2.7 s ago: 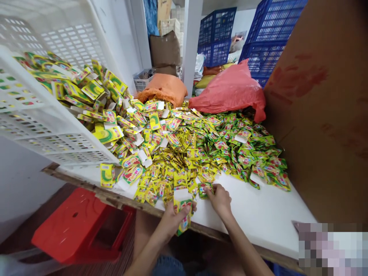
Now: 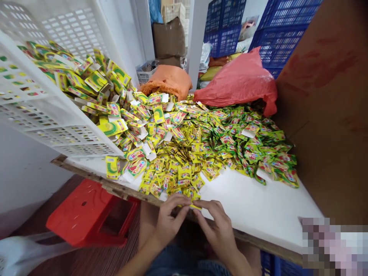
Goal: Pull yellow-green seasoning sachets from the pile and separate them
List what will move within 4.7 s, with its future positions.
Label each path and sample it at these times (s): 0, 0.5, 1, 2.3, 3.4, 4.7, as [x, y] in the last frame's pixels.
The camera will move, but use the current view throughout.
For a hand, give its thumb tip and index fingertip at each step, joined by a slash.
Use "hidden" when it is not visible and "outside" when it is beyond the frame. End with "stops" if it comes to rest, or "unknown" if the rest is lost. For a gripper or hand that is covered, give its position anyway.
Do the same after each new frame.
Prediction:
small yellow-green carton: [137, 167] [137, 167] [136, 166] [177, 200] [195, 206] [199, 201]
bunch of green and yellow sachets: hidden hidden hidden [214, 175] [212, 188] hidden
left hand: [188, 208]/[191, 205] [185, 212]/[189, 201] [140, 171]/[131, 163] [184, 191]/[183, 185] [213, 214]/[206, 205] [195, 199]/[200, 194]
right hand: [197, 213]/[194, 206] [209, 217]/[201, 209] [226, 230]/[221, 221] [215, 171]/[213, 175] [213, 190]/[210, 187] [207, 202]/[202, 194]

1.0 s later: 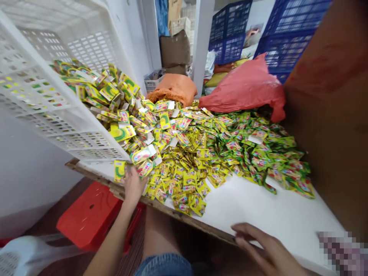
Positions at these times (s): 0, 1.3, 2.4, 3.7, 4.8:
small yellow-green carton: [144, 169] [183, 204] [201, 210] [205, 206] [203, 208]
bunch of green and yellow sachets: hidden [221, 181] [218, 193] hidden hidden
left hand: [147, 174]/[139, 166] [190, 195]/[189, 189] [219, 220]/[212, 211] [201, 204]/[206, 199] [201, 205]/[204, 205]
right hand: [233, 238]/[228, 229] [222, 177]/[220, 181] [220, 196]/[216, 192] [214, 208]/[208, 199] [211, 211]/[206, 207]

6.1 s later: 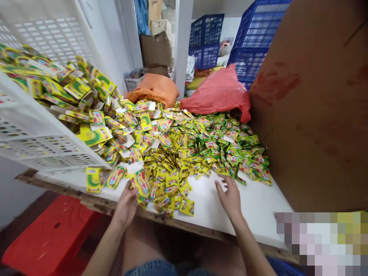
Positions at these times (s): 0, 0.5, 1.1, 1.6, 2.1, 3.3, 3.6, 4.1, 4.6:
small yellow-green carton: [140, 184] [159, 203] [165, 207] [170, 206] [176, 210] [184, 221] [185, 213] stops
bunch of green and yellow sachets: hidden hidden [222, 185] [220, 204] [217, 212] [190, 204] [188, 204] hidden hidden
left hand: [139, 187]/[138, 177] [165, 200]/[165, 195] [170, 205]/[167, 200] [175, 205]/[172, 198] [185, 211]/[184, 212] [196, 221]/[194, 215] [191, 217]/[186, 196] [184, 216]/[177, 197] [180, 210]/[181, 203]
right hand: [216, 181]/[217, 175] [210, 197]/[207, 189] [219, 188]/[223, 185] [221, 201]/[225, 205] [217, 210]/[218, 208] [195, 207]/[188, 198] [194, 211]/[190, 205] [186, 214]/[184, 211] [192, 212]/[187, 206]

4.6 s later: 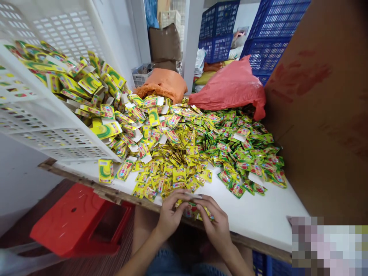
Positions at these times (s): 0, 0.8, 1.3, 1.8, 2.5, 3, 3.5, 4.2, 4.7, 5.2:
small yellow-green carton: [191, 206] [191, 208] [206, 224] hidden hidden hidden hidden hidden hidden hidden
small yellow-green carton: hidden hidden hidden [148, 143] [162, 184] [173, 203] [182, 222] [186, 215] [188, 207] [185, 208]
bunch of green and yellow sachets: hidden hidden hidden hidden [234, 187] [205, 209] [195, 207] [190, 205] hidden hidden
left hand: [187, 204]/[189, 198] [188, 205]/[191, 203] [207, 221]/[210, 214] [143, 153]/[153, 150] [169, 180]/[164, 174] [183, 197]/[181, 196] [202, 227]/[200, 214] [203, 227]/[203, 210] [194, 215]/[189, 192] [179, 208]/[182, 203]
right hand: [199, 207]/[195, 200] [199, 209]/[194, 204] [215, 225]/[212, 216] [243, 232]/[239, 226] [233, 190]/[237, 183] [204, 209]/[208, 206] [199, 202]/[194, 201] [196, 208]/[190, 204] [193, 213]/[185, 204] [192, 212]/[185, 203]

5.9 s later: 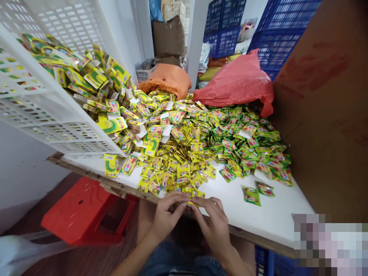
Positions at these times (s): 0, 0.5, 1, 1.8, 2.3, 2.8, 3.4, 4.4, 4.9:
small yellow-green carton: [152, 146] [152, 146] [153, 142] [166, 180] [177, 185] [192, 187] [200, 198] [197, 203] [198, 199]
bunch of green and yellow sachets: hidden hidden hidden [217, 170] [205, 172] [213, 186] [210, 181] [202, 186] [202, 191]
left hand: [186, 204]/[190, 202] [185, 208]/[189, 203] [156, 151]/[147, 142] [172, 178]/[170, 173] [182, 185]/[179, 179] [200, 188]/[197, 182] [212, 210]/[207, 203] [206, 209]/[206, 201] [204, 203]/[204, 193]

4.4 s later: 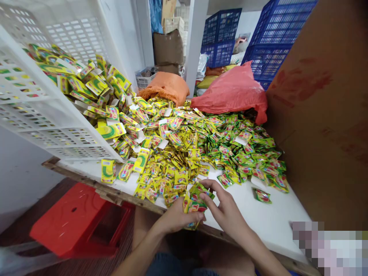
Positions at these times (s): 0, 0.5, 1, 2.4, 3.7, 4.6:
small yellow-green carton: hidden hidden hidden hidden [154, 133] [167, 195]
bunch of green and yellow sachets: [200, 193] [199, 198] [198, 203] hidden hidden hidden
left hand: [204, 217]/[203, 209] [201, 210]/[202, 200] [197, 212]/[201, 203] [195, 216]/[198, 212] [159, 142]/[164, 133] [174, 191]/[173, 190]
right hand: [204, 195]/[200, 185] [201, 199]/[200, 196] [203, 204]/[197, 200] [204, 219]/[200, 213] [251, 224]/[248, 218] unknown

